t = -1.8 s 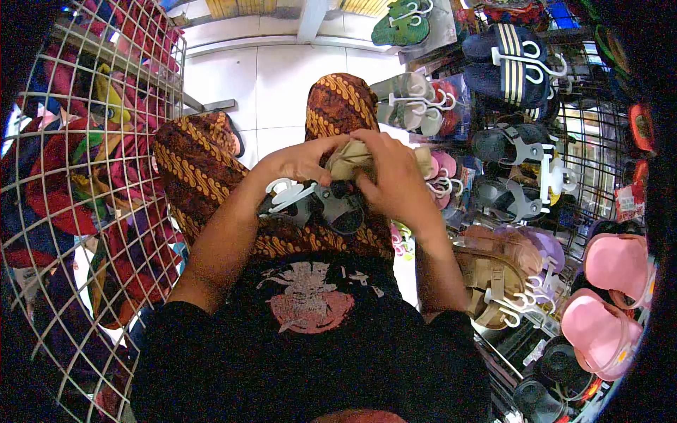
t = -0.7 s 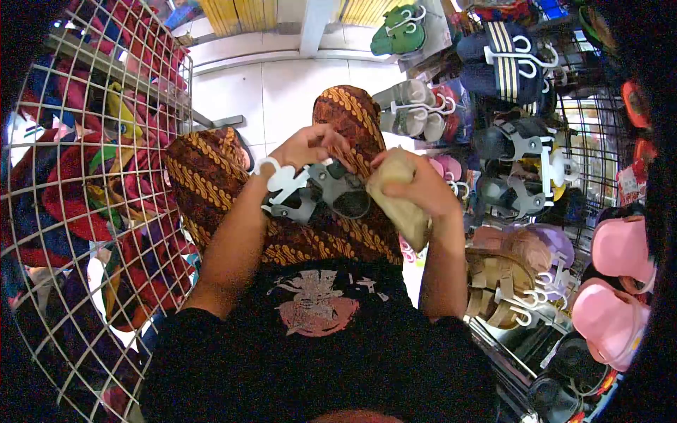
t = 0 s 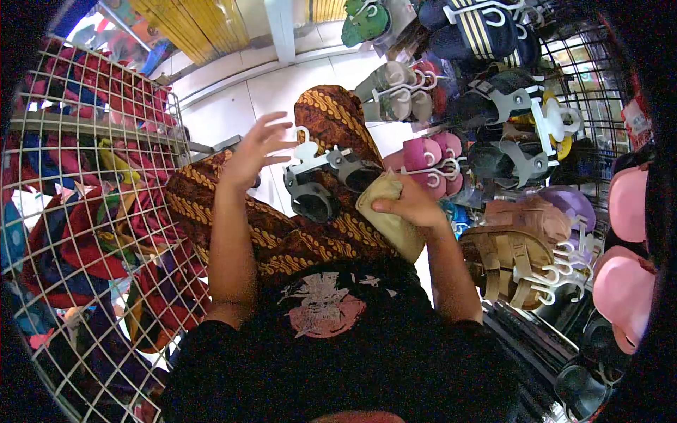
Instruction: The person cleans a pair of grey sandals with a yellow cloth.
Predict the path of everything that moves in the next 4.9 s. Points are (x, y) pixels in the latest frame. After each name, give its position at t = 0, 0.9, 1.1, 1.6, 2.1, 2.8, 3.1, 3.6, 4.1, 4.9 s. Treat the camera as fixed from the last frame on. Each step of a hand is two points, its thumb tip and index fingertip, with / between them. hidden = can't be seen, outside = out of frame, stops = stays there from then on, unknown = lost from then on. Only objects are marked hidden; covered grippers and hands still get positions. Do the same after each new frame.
yellow cloth: (389, 215) (372, 207) (369, 208) (368, 208) (373, 198) (384, 176) (383, 175) (390, 188) (390, 184) (359, 176)
white plastic sandal hanger: (308, 157) (298, 148) (296, 149) (292, 154) (299, 151) (289, 154) (285, 151) (267, 133) (309, 145) (299, 144)
grey sandal: (355, 170) (344, 157) (344, 159) (340, 160) (342, 152) (336, 143) (336, 139) (343, 153) (349, 158) hidden
grey sandal: (310, 197) (308, 203) (303, 205) (294, 206) (295, 206) (281, 208) (275, 205) (269, 196) (293, 205) (288, 198)
left hand: (280, 127)/(288, 117) (323, 158)/(304, 131) (320, 162)/(304, 132) (313, 170)/(308, 131) (314, 165)/(310, 140) (295, 174)/(301, 141) (292, 166)/(297, 136) (287, 144)/(281, 115) (308, 147)/(317, 124) (306, 147)/(298, 118)
right hand: (369, 209)/(372, 187) (350, 190)/(361, 177) (348, 189)/(360, 176) (348, 189)/(361, 176) (355, 169)/(366, 163) (368, 134)/(363, 133) (368, 137)/(365, 133) (372, 169)/(375, 148) (372, 176)/(372, 132) (338, 176)/(323, 142)

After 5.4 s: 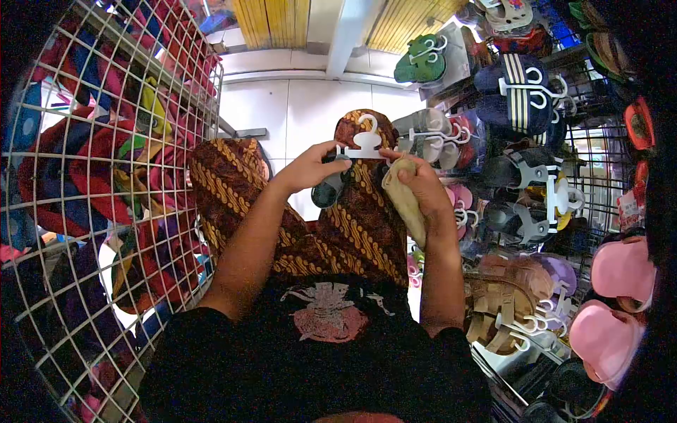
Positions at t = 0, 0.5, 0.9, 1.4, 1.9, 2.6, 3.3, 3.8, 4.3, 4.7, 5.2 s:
yellow cloth: (403, 199) (402, 198) (400, 201) (400, 200) (400, 198) (417, 197) (400, 167) (354, 124) (346, 121) (375, 119) (429, 205)
white plastic sandal hanger: (365, 142) (369, 139) (369, 138) (365, 145) (358, 161) (391, 116) (392, 100) (336, 92) (315, 114) stops
grey sandal: hidden hidden hidden hidden hidden (378, 178) (342, 141) (284, 93) (275, 98) (322, 108) (372, 222)
grey sandal: (329, 184) (334, 174) (334, 173) (326, 177) (311, 189) (334, 186) (318, 166) (284, 125) (278, 131) (313, 144) (340, 222)
left hand: (350, 164)/(353, 154) (348, 167)/(349, 142) (344, 164)/(341, 146) (340, 160)/(339, 149) (328, 178)/(336, 168) (345, 167)/(354, 157) (325, 121)/(329, 129) (257, 90)/(264, 94) (251, 101)/(261, 101) (298, 98)/(316, 102) (377, 200)/(370, 198)
right hand: (399, 173)/(382, 152) (396, 164)/(384, 156) (392, 167)/(384, 152) (390, 167)/(385, 157) (386, 167)/(380, 157) (426, 155)/(404, 143) (417, 122)/(394, 112) (359, 83)/(345, 93) (352, 88)/(341, 96) (384, 91)/(368, 88) (426, 221)/(432, 191)

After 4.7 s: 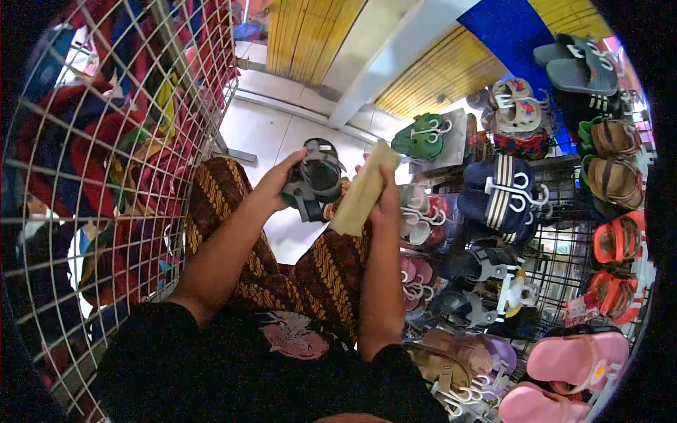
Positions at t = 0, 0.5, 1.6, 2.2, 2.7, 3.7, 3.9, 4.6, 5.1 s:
yellow cloth: (365, 188) (393, 281) (375, 300) (368, 296) (376, 299) (376, 306) (365, 319) (363, 312) (371, 303)
grey sandal: (322, 167) (337, 282) (330, 283) (339, 282) (344, 284) (349, 282) (349, 281) (350, 258) (357, 266)
grey sandal: (304, 198) (308, 274) stops
left hand: (303, 150)/(317, 158) (347, 265)/(341, 260) (346, 276)/(340, 261) (344, 289)/(347, 266) (343, 293)/(355, 274) (349, 286)/(350, 268) (350, 284)/(350, 266) (353, 241)/(336, 236) (359, 257)/(343, 261)
right hand: (381, 166)/(367, 157) (387, 294)/(399, 269) (367, 308)/(363, 283) (366, 316)/(373, 288) (371, 315)/(378, 285) (375, 318)/(380, 294) (366, 332)/(362, 308) (360, 323)/(370, 299) (370, 315)/(381, 291)

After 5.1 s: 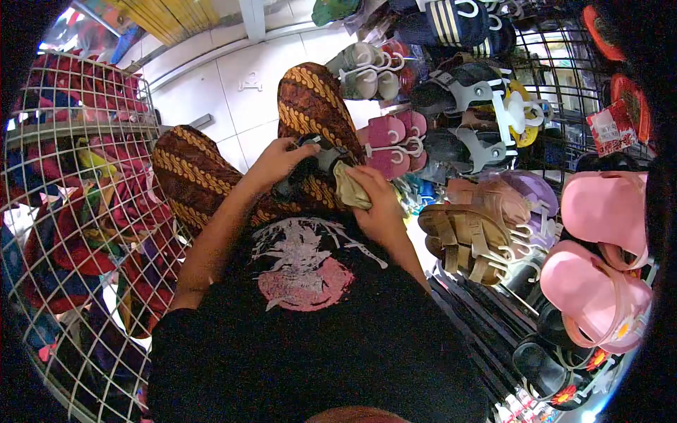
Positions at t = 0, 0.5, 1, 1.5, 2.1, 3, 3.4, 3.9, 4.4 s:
yellow cloth: (351, 186) (357, 187) (380, 190) (368, 185) (341, 188) (345, 181) (352, 179) (369, 182) (347, 170)
left hand: (315, 146)/(309, 157) (314, 151)/(298, 153) (318, 151)/(303, 151) (331, 158)/(321, 134) (329, 161)/(317, 139) (312, 159)/(311, 126) (297, 144)/(307, 127) (307, 167)/(311, 149) (322, 171)/(310, 152)
right hand: (359, 199)/(354, 169) (354, 203)/(352, 171) (374, 190)/(375, 162) (363, 180)/(361, 158) (359, 200)/(335, 174) (346, 193)/(345, 167) (343, 179)/(353, 158) (351, 173)/(350, 152) (358, 186)/(349, 156)

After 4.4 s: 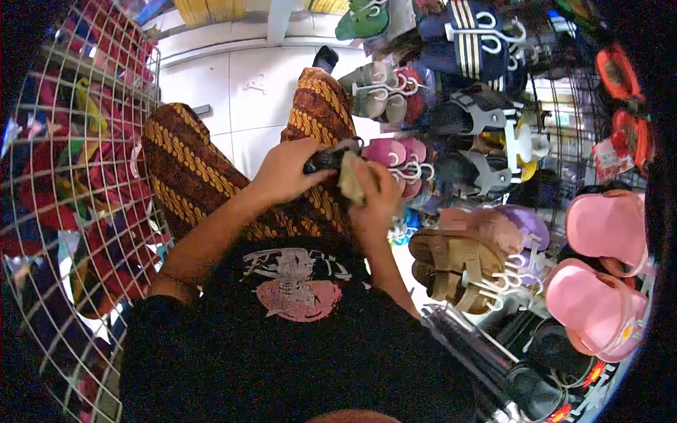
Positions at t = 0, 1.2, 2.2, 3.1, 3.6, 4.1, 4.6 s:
yellow cloth: (352, 178) (364, 175) (371, 173) (355, 138) (351, 151) (347, 146) (348, 140)
grey sandal: (332, 158) (332, 150) (323, 142) (318, 127) (319, 128) (314, 122) (265, 87)
left hand: (327, 174)/(318, 153) (327, 163)/(319, 146) (308, 156)/(306, 145) (315, 150)/(318, 115) (319, 148)/(317, 120) (318, 141)/(316, 111) (251, 78)/(283, 88)
right hand: (360, 197)/(359, 162) (374, 190)/(375, 156) (365, 175)/(373, 157) (343, 155)/(352, 118) (352, 157)/(357, 124) stops

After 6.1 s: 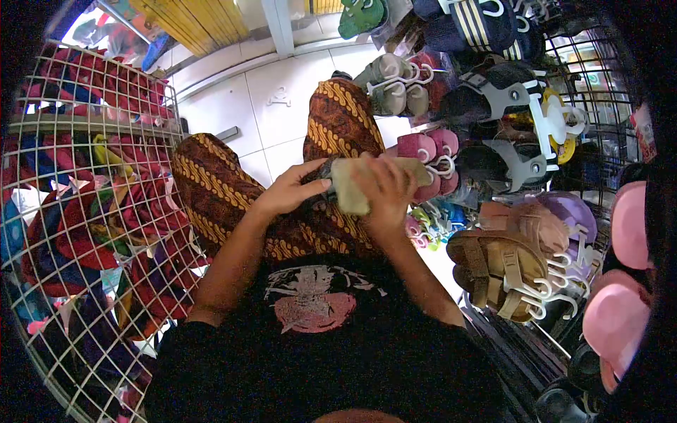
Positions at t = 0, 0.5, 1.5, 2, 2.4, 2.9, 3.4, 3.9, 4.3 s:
yellow cloth: (370, 182) (363, 167) (343, 107) (316, 119) (321, 125) (321, 120) (324, 122) stops
grey sandal: (322, 176) (316, 170) (239, 110) (266, 105) (256, 110) (269, 109) (258, 111) (258, 109) (244, 107)
left hand: (328, 184)/(332, 162) (312, 158)/(326, 157) (205, 102)/(238, 93) (245, 94)/(273, 94) (231, 105)/(261, 98) (268, 97)/(279, 101) (239, 97)/(263, 99) (234, 99)/(265, 97) (220, 100)/(248, 90)
right hand: (362, 190)/(354, 165) (361, 182)/(358, 147) (337, 121)/(330, 83) (305, 130)/(273, 114) (307, 139)/(279, 126) (312, 135)/(281, 116) (313, 139)/(282, 121) stops

